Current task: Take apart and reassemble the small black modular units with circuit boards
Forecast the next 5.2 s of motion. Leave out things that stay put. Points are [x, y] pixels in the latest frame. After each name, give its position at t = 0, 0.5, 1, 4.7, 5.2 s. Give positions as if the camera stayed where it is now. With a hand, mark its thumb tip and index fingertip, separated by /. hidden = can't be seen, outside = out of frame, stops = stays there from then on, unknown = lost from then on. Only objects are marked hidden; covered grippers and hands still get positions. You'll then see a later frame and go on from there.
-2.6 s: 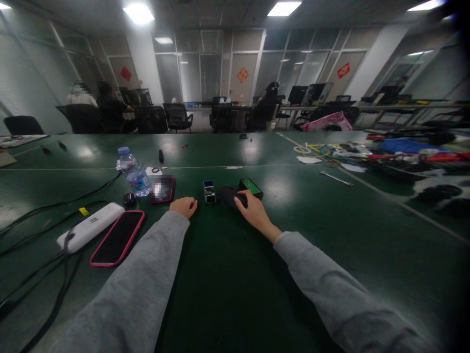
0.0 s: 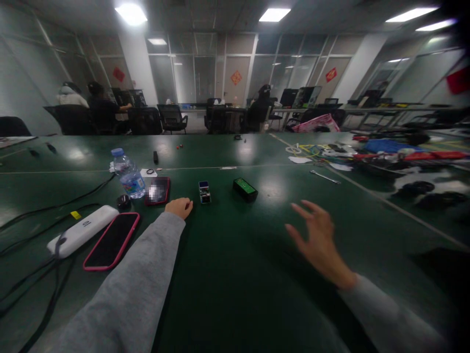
circuit board module with small screen: [204, 191] [207, 197] [210, 200] hidden hidden
left hand: [193, 203]/[188, 209] [193, 201]/[188, 207] [194, 194]/[190, 200] stops

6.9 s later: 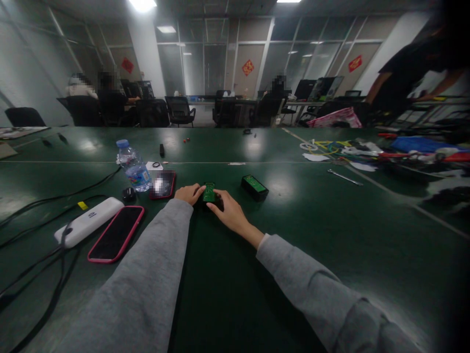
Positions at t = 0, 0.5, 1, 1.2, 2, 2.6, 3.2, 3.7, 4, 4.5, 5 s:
black plastic module casing: [253, 189] [253, 189] [245, 184] [250, 186] [253, 184] [243, 182] [241, 188] [260, 184] [258, 183] [265, 186] [265, 186]
circuit board module with small screen: [255, 183] [255, 183] [254, 183] [254, 183] hidden hidden hidden [243, 188] [243, 188] [244, 183] [245, 182]
left hand: [205, 187]/[199, 191] [204, 187]/[203, 181] stops
right hand: [210, 205]/[214, 191] [207, 207]/[213, 190] [240, 186]/[246, 175] [250, 187]/[260, 179] [252, 190]/[260, 179] [250, 195]/[240, 186] [242, 196]/[245, 180] [260, 190]/[266, 179] [259, 186]/[261, 175] [244, 195]/[239, 185] [245, 192]/[243, 181]

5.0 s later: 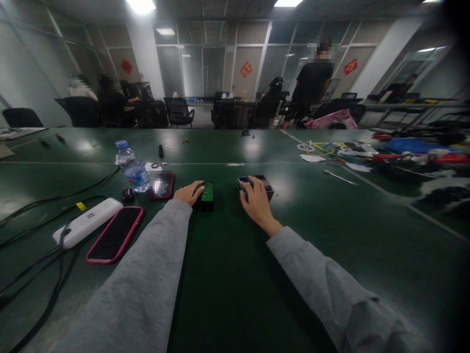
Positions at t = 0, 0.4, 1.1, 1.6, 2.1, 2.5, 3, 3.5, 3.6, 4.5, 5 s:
black plastic module casing: [207, 199] [207, 199] [207, 199] [207, 197] [213, 190] [213, 192] [222, 187] [226, 187] [225, 187] [206, 192] [208, 194]
circuit board module with small screen: [207, 191] [207, 191] [207, 191] [208, 192] hidden hidden hidden hidden hidden [227, 184] [227, 184]
right hand: [243, 192]/[241, 182] [244, 192]/[241, 183] [214, 205]/[213, 190] [204, 206]/[205, 192] [218, 197]/[216, 187] [212, 198]/[218, 186] [229, 189]/[230, 187] [225, 193]/[233, 183] [227, 194]/[232, 184] [206, 202]/[211, 188] [226, 194]/[222, 184]

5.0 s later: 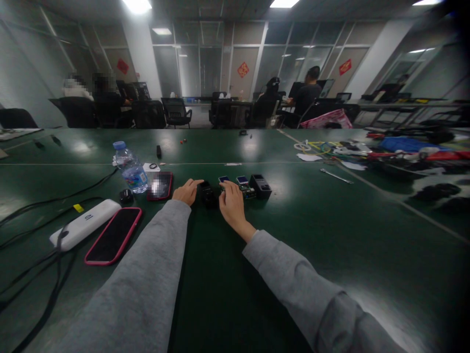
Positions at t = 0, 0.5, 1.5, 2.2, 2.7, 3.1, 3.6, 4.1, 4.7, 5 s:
left hand: [196, 187]/[202, 181] [199, 189]/[204, 181] [211, 212]/[199, 218] [211, 208]/[199, 211] stops
right hand: [224, 193]/[220, 184] [226, 194]/[222, 187] [241, 204]/[234, 195] [242, 205]/[233, 199] [235, 211]/[227, 196] [234, 212]/[228, 194] [236, 212]/[228, 195] [243, 202]/[243, 188] [241, 203]/[240, 190] [241, 204]/[237, 190]

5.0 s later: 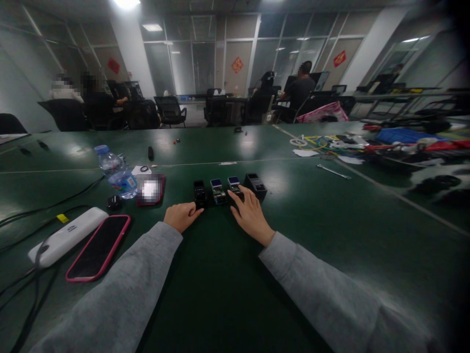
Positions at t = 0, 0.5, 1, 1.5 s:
black plastic module casing: [255, 185] [255, 185] [252, 187] [306, 210]
left hand: [202, 211]/[190, 216] [202, 210]/[190, 216] [199, 211]/[187, 217] [193, 225]/[180, 231]
right hand: [234, 207]/[229, 192] [237, 202]/[232, 189] [254, 195]/[255, 182] [308, 220]/[308, 205]

